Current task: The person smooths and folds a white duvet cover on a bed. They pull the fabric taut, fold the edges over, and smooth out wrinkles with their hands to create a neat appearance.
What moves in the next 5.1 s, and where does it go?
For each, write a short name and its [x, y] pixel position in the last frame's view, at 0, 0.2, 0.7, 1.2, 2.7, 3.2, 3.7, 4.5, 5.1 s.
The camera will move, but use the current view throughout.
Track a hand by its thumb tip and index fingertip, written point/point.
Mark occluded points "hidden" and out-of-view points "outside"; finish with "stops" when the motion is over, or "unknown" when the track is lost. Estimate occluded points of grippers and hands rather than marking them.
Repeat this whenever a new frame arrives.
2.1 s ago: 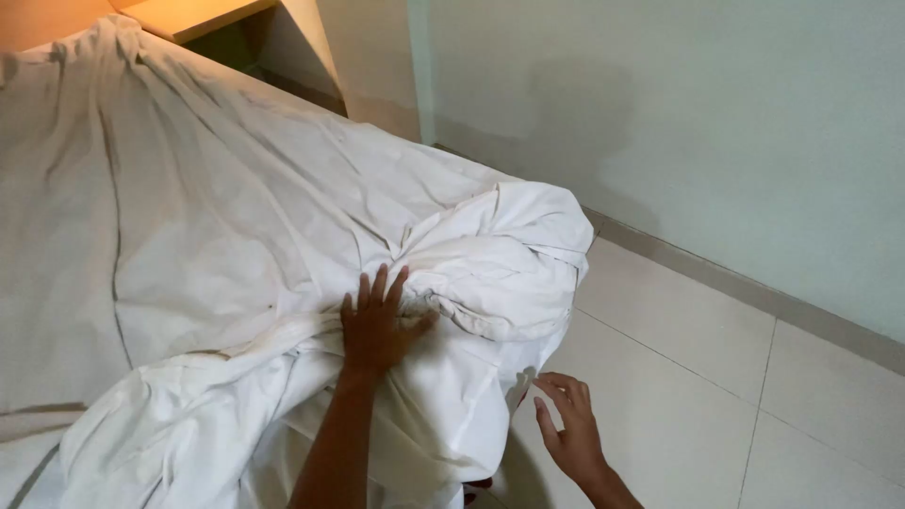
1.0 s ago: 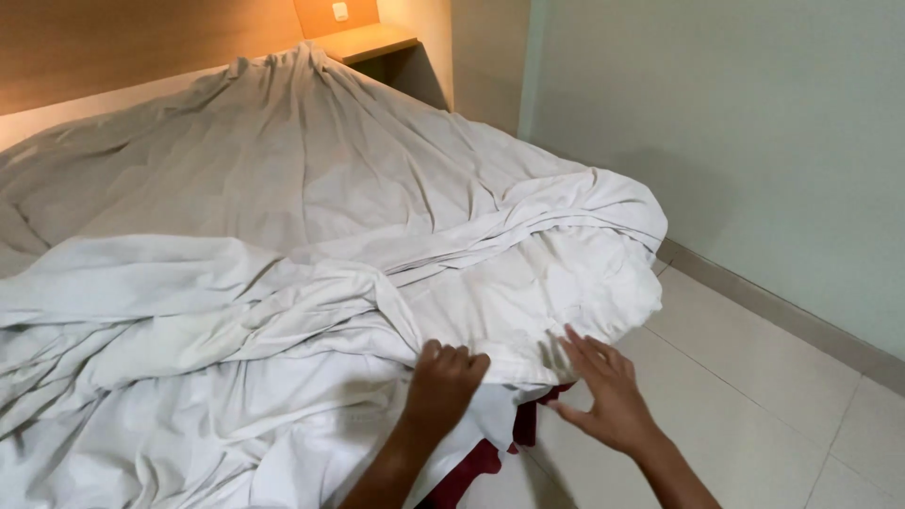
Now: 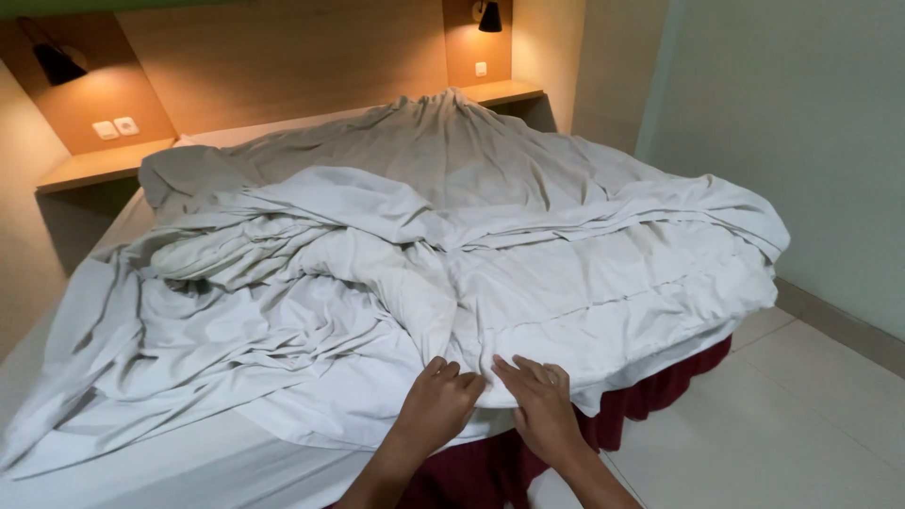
white duvet with cover: [417, 262] [409, 268] [414, 267] [388, 281] [330, 269] [323, 266] [293, 272] [260, 304] [242, 318]
left hand: [464, 392]/[470, 385] [425, 382]/[442, 354] [355, 413]/[356, 387] [330, 440]/[335, 405] outside [115, 472]/[122, 436] outside outside outside/[0, 508]
right hand: [522, 409]/[494, 361] [527, 433]/[496, 383] [451, 434]/[455, 363] [355, 361]/[380, 322] [212, 466]/[193, 429] [218, 469]/[187, 463] [176, 460]/[165, 445] [130, 421]/[97, 395] [134, 434]/[96, 406]

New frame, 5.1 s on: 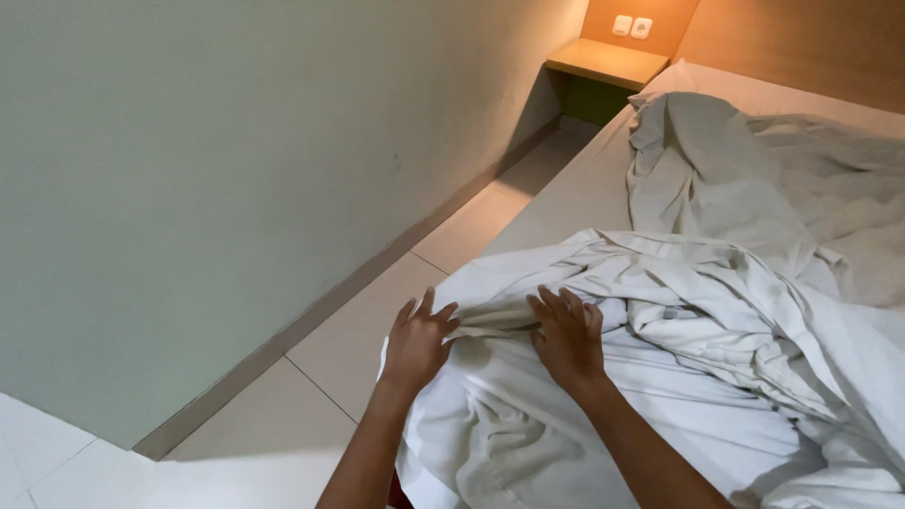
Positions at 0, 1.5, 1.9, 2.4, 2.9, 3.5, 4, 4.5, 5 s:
white duvet with cover: [693, 325] [720, 333] [726, 328] [719, 320] [717, 321] [705, 338] [711, 340] [712, 308] [762, 295]
left hand: [453, 340]/[456, 321] [459, 405]/[487, 384] [481, 352]/[500, 303] [396, 434]/[422, 397] [488, 344]/[467, 307] [517, 488]/[526, 470] [535, 362]/[522, 339] [463, 319]/[465, 310] [585, 337]/[581, 295]
right hand: [535, 337]/[532, 297] [563, 348]/[593, 307] [513, 429]/[506, 419] [545, 377]/[544, 344] [536, 376]/[530, 359] [567, 376]/[545, 359] [539, 338]/[535, 334] [498, 317]/[493, 303] [673, 341]/[725, 294]

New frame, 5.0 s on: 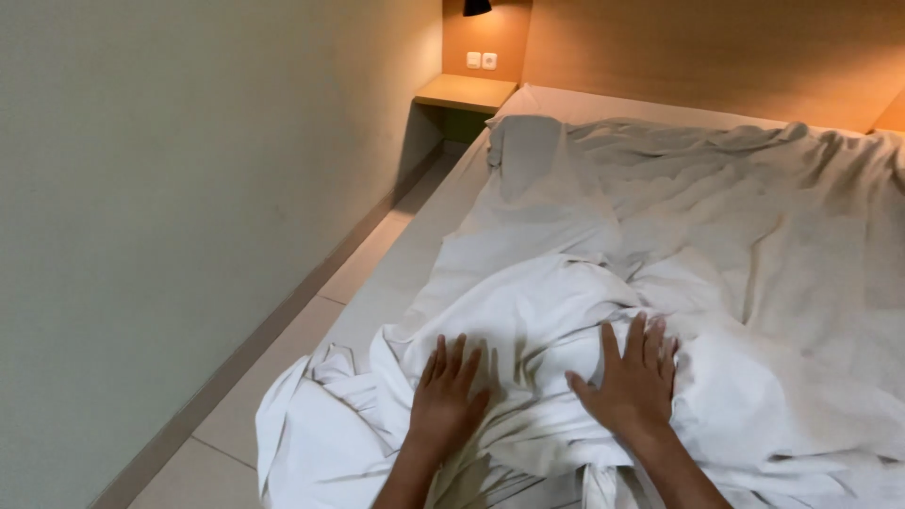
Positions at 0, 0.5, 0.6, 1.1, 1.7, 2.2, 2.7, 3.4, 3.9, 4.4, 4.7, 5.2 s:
white duvet with cover: [636, 318] [795, 366] stops
left hand: [487, 391]/[476, 347] [495, 385]/[479, 349] [495, 385]/[479, 350] [517, 403]/[496, 356] [516, 400]/[499, 354] [517, 407]/[498, 363] [477, 384]/[469, 348] [342, 272]/[352, 239] [298, 203]/[323, 167] [409, 159]/[424, 135] [471, 140]/[486, 122] [506, 139]/[527, 122]
right hand: [570, 376]/[607, 319] [551, 389]/[587, 342] [549, 389]/[584, 342] [562, 391]/[593, 348] [564, 386]/[595, 342] [565, 395]/[599, 343] [553, 375]/[578, 324] [608, 373]/[667, 318] [580, 383]/[641, 339] [601, 315]/[651, 287] [616, 311]/[670, 296] [614, 282]/[667, 272]

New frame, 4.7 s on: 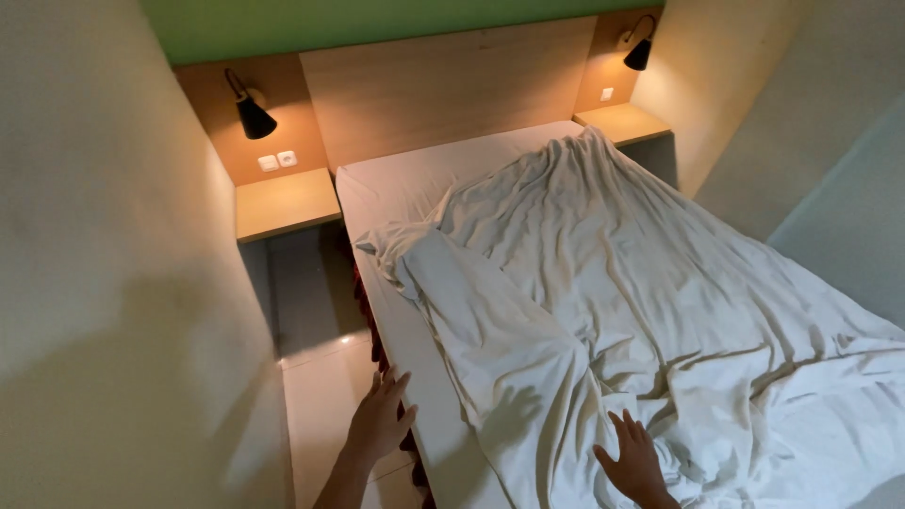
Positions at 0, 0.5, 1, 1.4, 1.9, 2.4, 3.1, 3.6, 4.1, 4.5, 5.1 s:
white duvet with cover: [629, 332] [629, 332] [629, 332] [629, 332] [598, 331] [601, 328] [572, 316] [585, 325] [573, 316] [580, 299] [565, 280]
left hand: [417, 407]/[407, 371] [411, 353]/[414, 323] [442, 343]/[447, 315] [487, 346]/[493, 325] [517, 358]/[523, 341] [505, 356]/[522, 334] [439, 359]/[450, 341] [438, 343]/[444, 331] [457, 316]/[469, 311] [444, 329]/[446, 328] [412, 306]/[423, 284]
right hand: [595, 448]/[612, 412] [574, 422]/[597, 393] [572, 406]/[595, 382] [573, 392]/[591, 371] [571, 362]/[580, 348] [510, 368]/[515, 353] [448, 365]/[465, 342] [487, 380]/[492, 367] [497, 345]/[497, 322] [444, 331]/[463, 307] [444, 326]/[444, 299]

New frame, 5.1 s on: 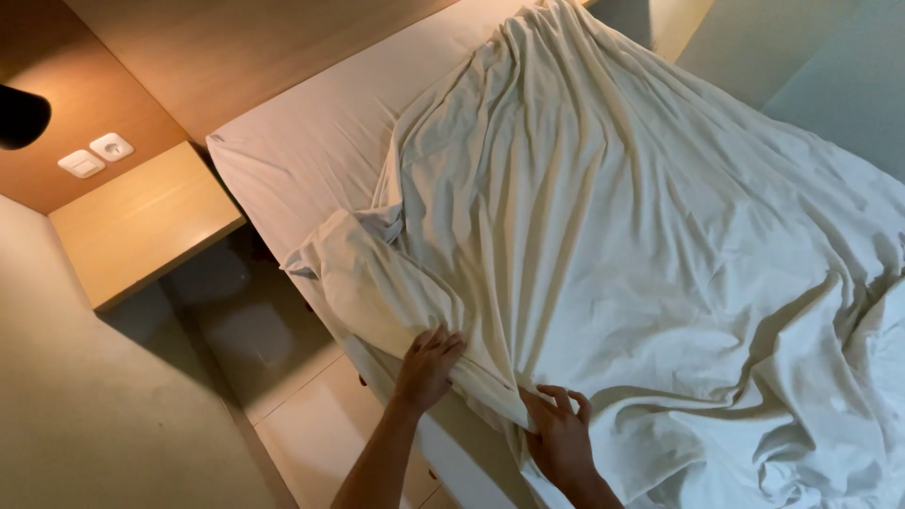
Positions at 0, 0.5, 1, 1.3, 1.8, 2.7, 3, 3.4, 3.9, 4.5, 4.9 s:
white duvet with cover: [622, 269] [573, 254] [562, 245] [542, 233] [510, 222] [509, 218] [498, 216] [498, 214] [499, 191] [473, 146] [464, 133]
left hand: [449, 374]/[462, 341] [416, 375]/[426, 348] [396, 347]/[408, 322] [375, 327]/[381, 319] [365, 338]/[378, 306] [340, 291]/[349, 273] [348, 296]/[355, 282] [337, 305]/[339, 273] [341, 292]/[347, 274] [310, 267]/[311, 254] [292, 242]/[293, 213]
right hand: [526, 427]/[516, 382] [434, 408]/[435, 347] [456, 393]/[436, 340] [435, 377]/[436, 326] [405, 342]/[403, 307] [356, 351]/[392, 287] [376, 313]/[371, 277] [390, 324]/[378, 279] [358, 297]/[354, 262] [340, 283]/[331, 238] [336, 243]/[326, 213]

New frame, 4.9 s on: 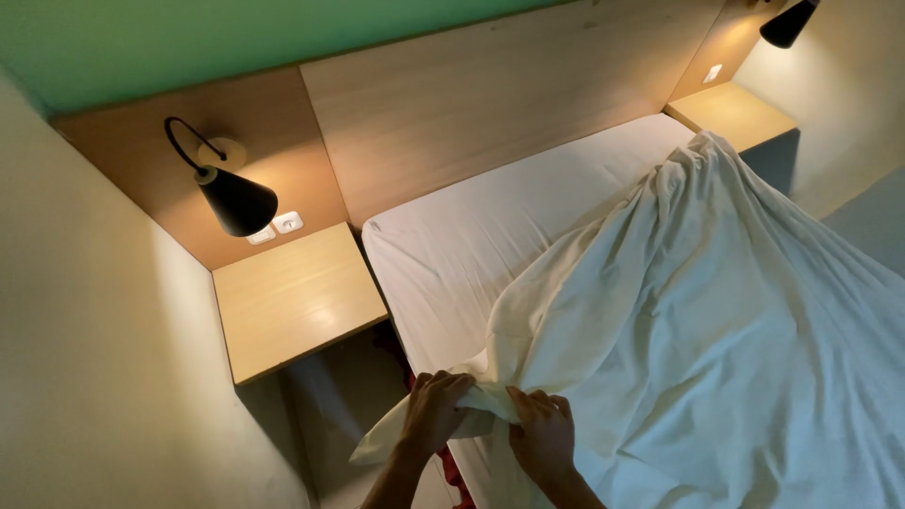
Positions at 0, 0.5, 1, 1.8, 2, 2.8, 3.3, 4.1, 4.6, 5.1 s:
white duvet with cover: [700, 346] [666, 346] [650, 341] [633, 326] [634, 322] [632, 335] [646, 338] [620, 323] stops
left hand: [468, 413]/[477, 382] [457, 395]/[466, 379] [452, 373]/[459, 348] [467, 401]/[476, 385] [468, 408]/[476, 395] [429, 387]/[437, 375] [435, 377]/[441, 358] [462, 415]/[468, 399] [431, 399]/[439, 383] [434, 385]/[441, 362]
right hand: [516, 426]/[510, 388] [487, 406]/[486, 382] [483, 396]/[490, 371] [484, 384]/[487, 380] [486, 393]/[495, 389] [486, 415]/[484, 407] [487, 413]/[484, 403] [467, 402]/[464, 382] [467, 406]/[464, 393] [472, 412]/[468, 400]

